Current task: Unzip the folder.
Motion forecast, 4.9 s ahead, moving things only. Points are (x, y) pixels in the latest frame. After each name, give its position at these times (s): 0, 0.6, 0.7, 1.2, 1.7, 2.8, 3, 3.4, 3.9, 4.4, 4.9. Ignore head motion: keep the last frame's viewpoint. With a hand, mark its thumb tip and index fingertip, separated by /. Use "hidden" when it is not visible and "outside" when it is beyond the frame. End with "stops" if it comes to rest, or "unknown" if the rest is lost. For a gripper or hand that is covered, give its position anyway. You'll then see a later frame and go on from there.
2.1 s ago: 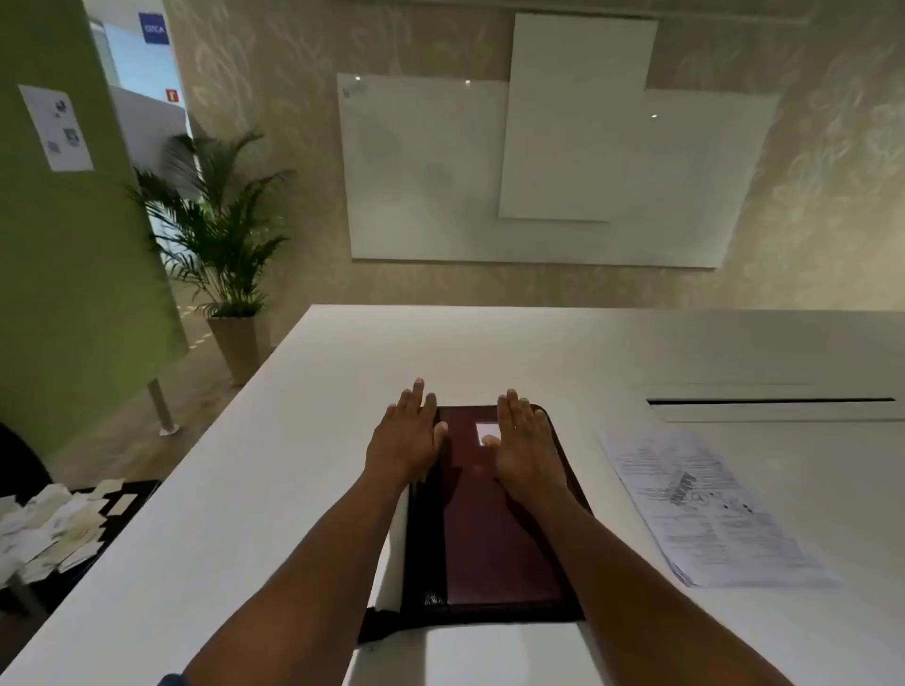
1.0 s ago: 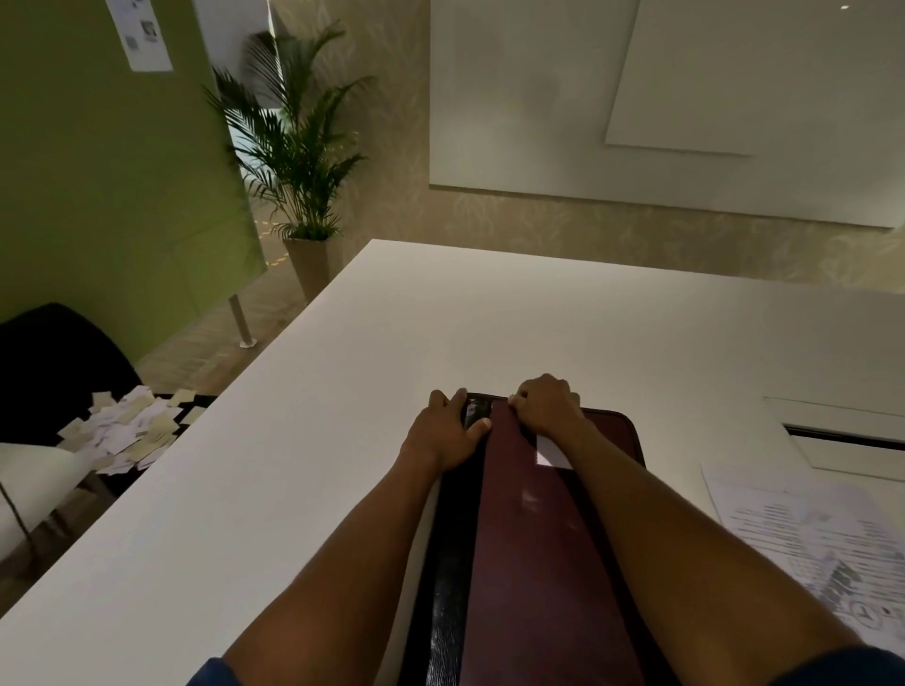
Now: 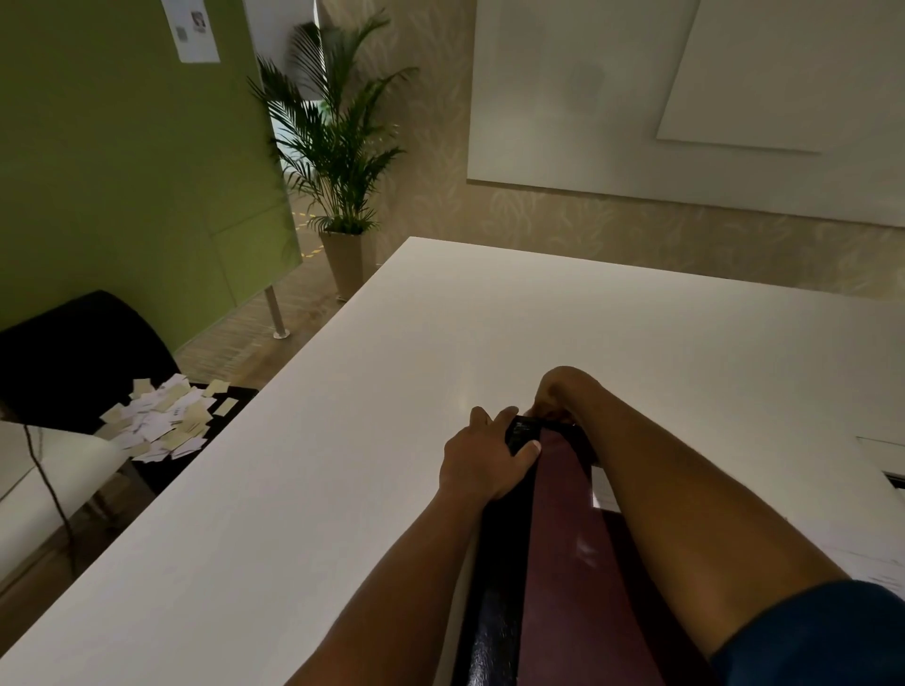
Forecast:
maroon zippered folder: (566, 580) (564, 572) (564, 578) (594, 588) (601, 592) (601, 592) (604, 595) (611, 608) (619, 628) (628, 678) outside
left hand: (537, 441)/(512, 404) (535, 440)/(510, 406) (535, 439)/(515, 403) (534, 440)/(514, 407) (532, 440)/(511, 407) (530, 451)/(507, 433) (530, 462)/(504, 455) (548, 512)/(520, 461) (552, 602)/(505, 513) outside/(493, 575) outside/(488, 648)
right hand: (526, 420)/(555, 428) (532, 425)/(546, 436) (540, 423)/(550, 433) (633, 442)/(638, 442) (716, 470)/(723, 477) (727, 491)/(723, 495) (738, 505)/(731, 509) (761, 558)/(752, 560) (793, 649)/(785, 659) outside outside

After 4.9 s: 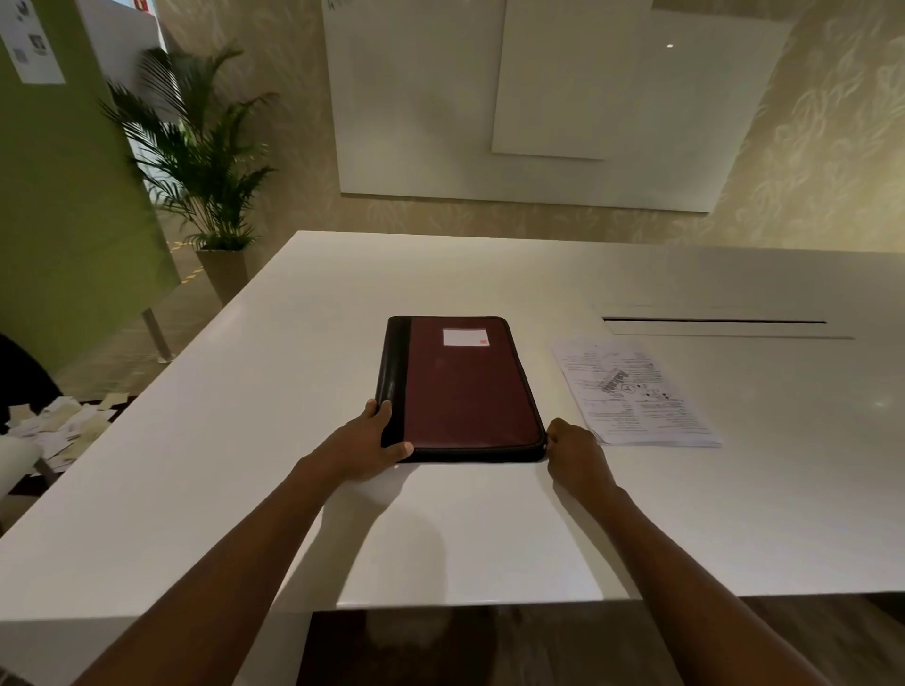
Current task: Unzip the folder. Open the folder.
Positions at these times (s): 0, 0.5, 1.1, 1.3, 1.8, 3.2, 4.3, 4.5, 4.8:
maroon zippered folder: (455, 382) (453, 384) (450, 384) (451, 384) (451, 383) (450, 383) (461, 378) (458, 374) (440, 370)
left hand: (411, 443)/(388, 396) (395, 464)/(383, 405) (346, 469)/(381, 409) (337, 465)/(383, 408) (337, 466)/(379, 409) (423, 399)/(394, 369) (432, 364)/(405, 342) (453, 320)/(441, 309) (450, 239)/(455, 244)
right hand: (565, 450)/(557, 451) (526, 463)/(518, 468) (470, 460)/(462, 464) (438, 458)/(433, 458) (366, 461)/(362, 465) (494, 402)/(508, 384) (505, 345)/(511, 336) (496, 304)/(500, 298) (455, 236)/(447, 243)

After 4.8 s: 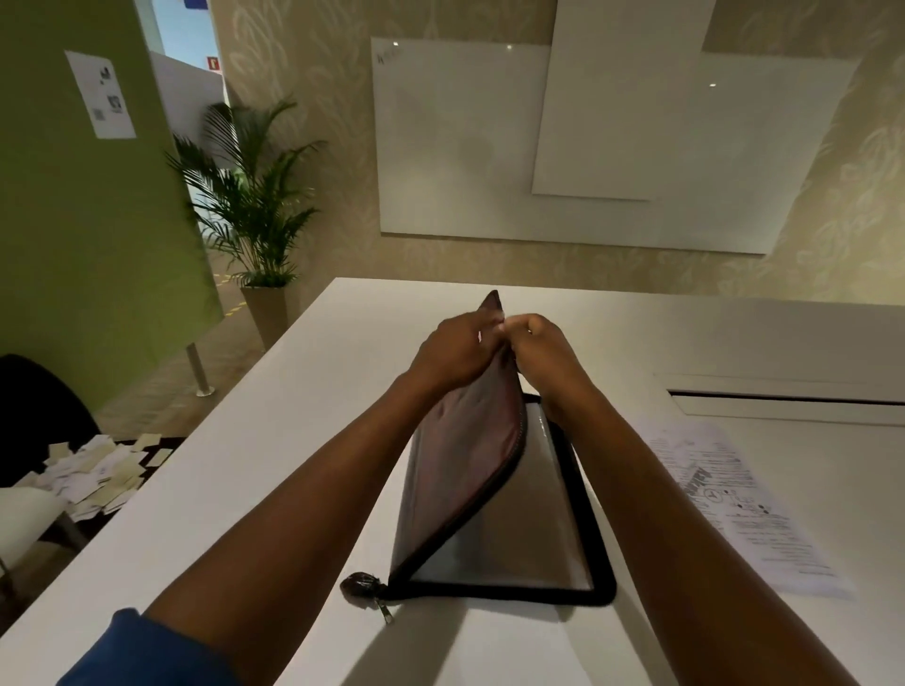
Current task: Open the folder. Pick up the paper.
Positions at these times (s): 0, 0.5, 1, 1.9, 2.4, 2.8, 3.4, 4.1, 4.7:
maroon zippered folder: (488, 488) (411, 490) (400, 487) stops
printed paper sheets: (728, 498) (728, 498) (728, 498) (728, 498) (728, 498) (728, 498) (728, 498) (709, 495) (706, 492)
left hand: (503, 323)/(507, 325) (359, 316)/(367, 320) (302, 391)/(276, 362) (296, 444)/(265, 426) (327, 435)/(303, 412) (411, 428)/(395, 399) (604, 462)/(587, 431) (669, 465)/(668, 471) (670, 462)/(658, 466)
right hand: (509, 320)/(499, 325) (419, 316)/(414, 328) (459, 413)/(473, 404) (501, 458)/(521, 441) (520, 472)/(534, 469) (565, 472)/(578, 453) (685, 476)/(695, 455) (742, 492)/(764, 488) (746, 494)/(763, 489)

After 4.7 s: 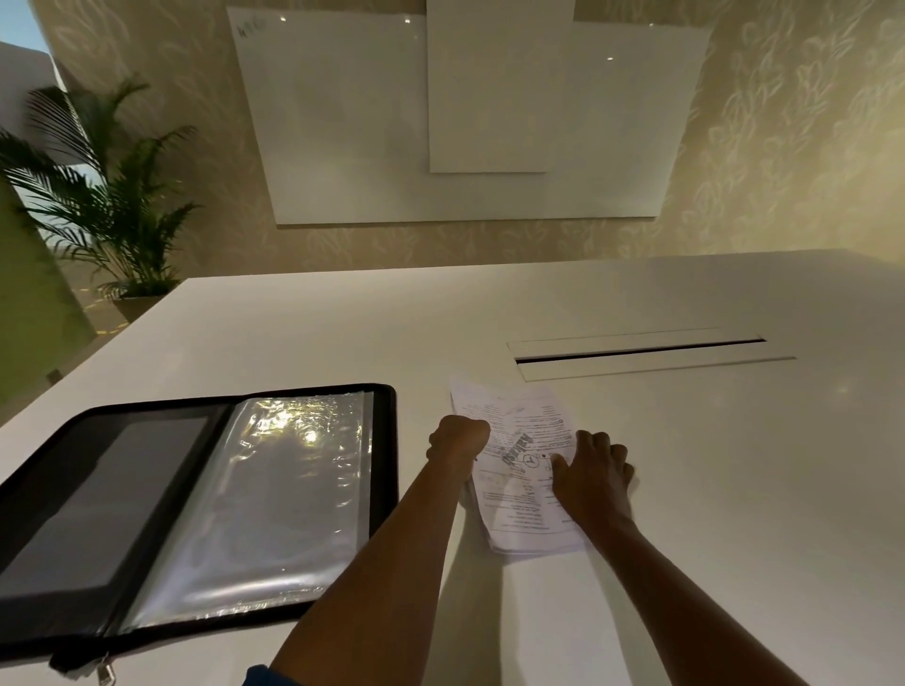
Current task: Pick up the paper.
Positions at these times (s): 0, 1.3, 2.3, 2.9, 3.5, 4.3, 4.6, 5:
printed paper sheets: (526, 460) (480, 349) (487, 360) (480, 363) (485, 360) (409, 338) (436, 337) (463, 345)
left hand: (484, 435)/(480, 441) (440, 360)/(437, 350) (453, 378)/(452, 371) (453, 370)/(445, 353) (454, 373)/(451, 364) (394, 356)/(391, 358) (372, 385)/(357, 390) (401, 425)/(361, 400)
right hand: (557, 456)/(576, 448) (521, 365)/(526, 353) (524, 385)/(530, 377) (518, 363)/(519, 361) (512, 375)/(518, 372) (443, 384)/(450, 367) (469, 379)/(476, 355) (493, 384)/(499, 362)

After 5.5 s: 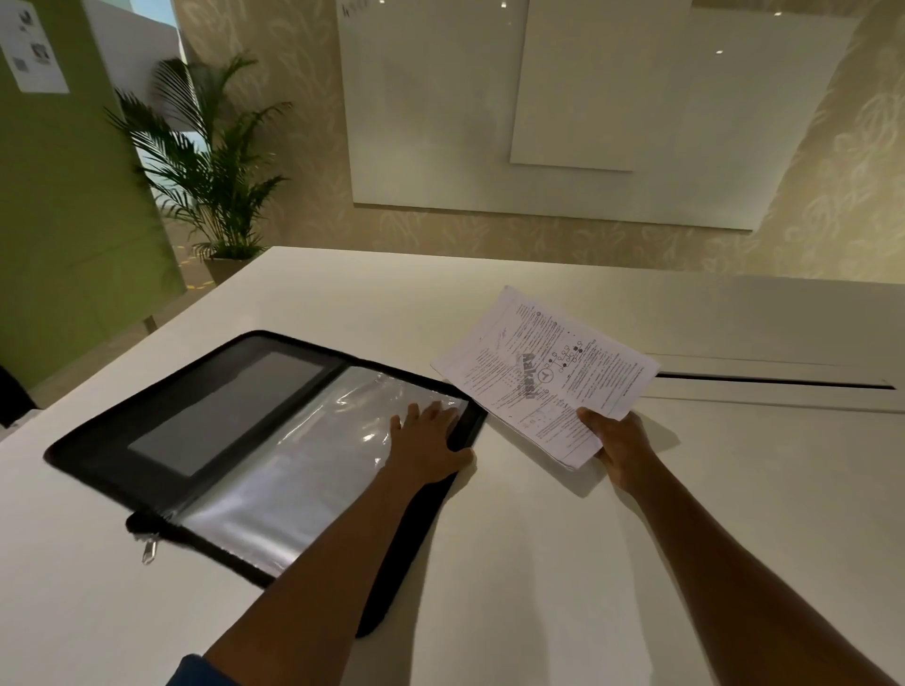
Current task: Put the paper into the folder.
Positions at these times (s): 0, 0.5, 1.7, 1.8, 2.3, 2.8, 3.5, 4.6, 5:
maroon zippered folder: (269, 436) (291, 408) (290, 423) (291, 422) (293, 422) (294, 420) (296, 416) stops
printed paper sheets: (546, 375) (543, 406) (548, 418) (547, 417) (524, 413) (504, 443) (504, 435) (495, 458) (482, 460)
left hand: (469, 450)/(452, 409) (415, 517)/(439, 468) (407, 450)/(386, 435) (399, 444)/(389, 436) (389, 429)/(386, 441) (401, 433)/(384, 444) (403, 412)/(390, 419) (410, 407)/(405, 390) (410, 405)/(406, 395)
right hand: (577, 418)/(583, 393) (577, 451)/(586, 428) (594, 460)/(597, 435) (591, 459)/(595, 434) (572, 444)/(571, 421) (564, 468)/(550, 439) (566, 458)/(551, 433) (562, 410)/(582, 395) (436, 397)/(437, 389)

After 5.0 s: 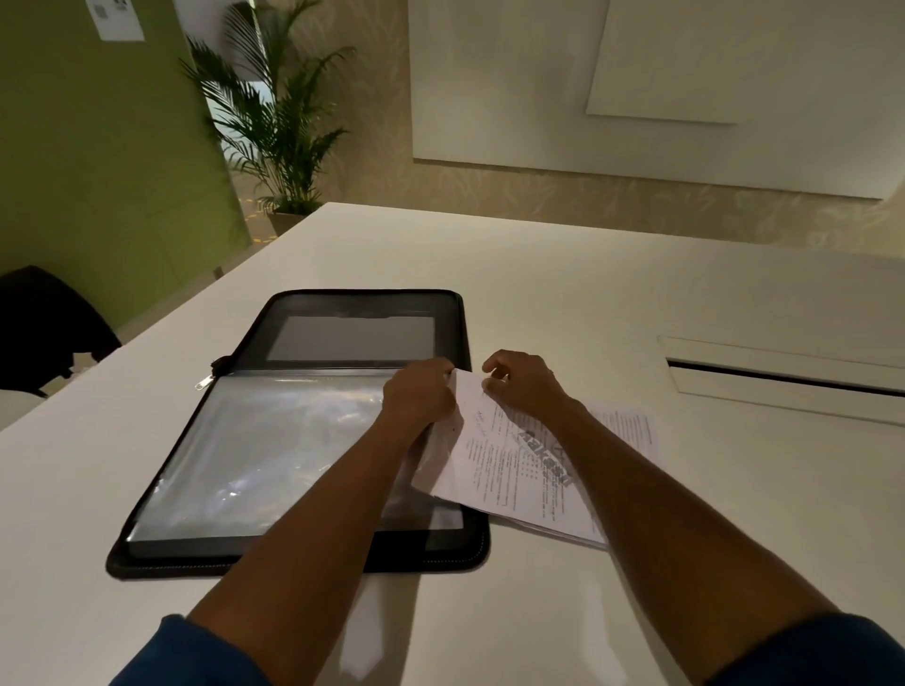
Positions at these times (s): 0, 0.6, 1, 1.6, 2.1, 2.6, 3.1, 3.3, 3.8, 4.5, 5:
printed paper sheets: (530, 455) (526, 451) (528, 442) (525, 448) (528, 446) (532, 448) (495, 441) (458, 438) (405, 438) (345, 442) (319, 440)
left hand: (454, 386)/(451, 375) (436, 367)/(426, 371) (439, 359)/(431, 367) (453, 401)/(445, 386) (455, 412)/(442, 381) (454, 422)/(439, 390) (455, 423)/(440, 394) (456, 424)/(441, 392) (449, 424)/(434, 399) (420, 415)/(405, 380) (420, 414)/(403, 381)
right hand: (484, 381)/(485, 371) (462, 372)/(461, 370) (451, 377)/(451, 374) (464, 372)/(459, 365) (540, 396)/(557, 377) (614, 434)/(645, 420) (582, 420)/(604, 398) (556, 416)/(570, 393) (524, 415)/(535, 400) (458, 408)/(458, 407) (445, 402)/(451, 417)

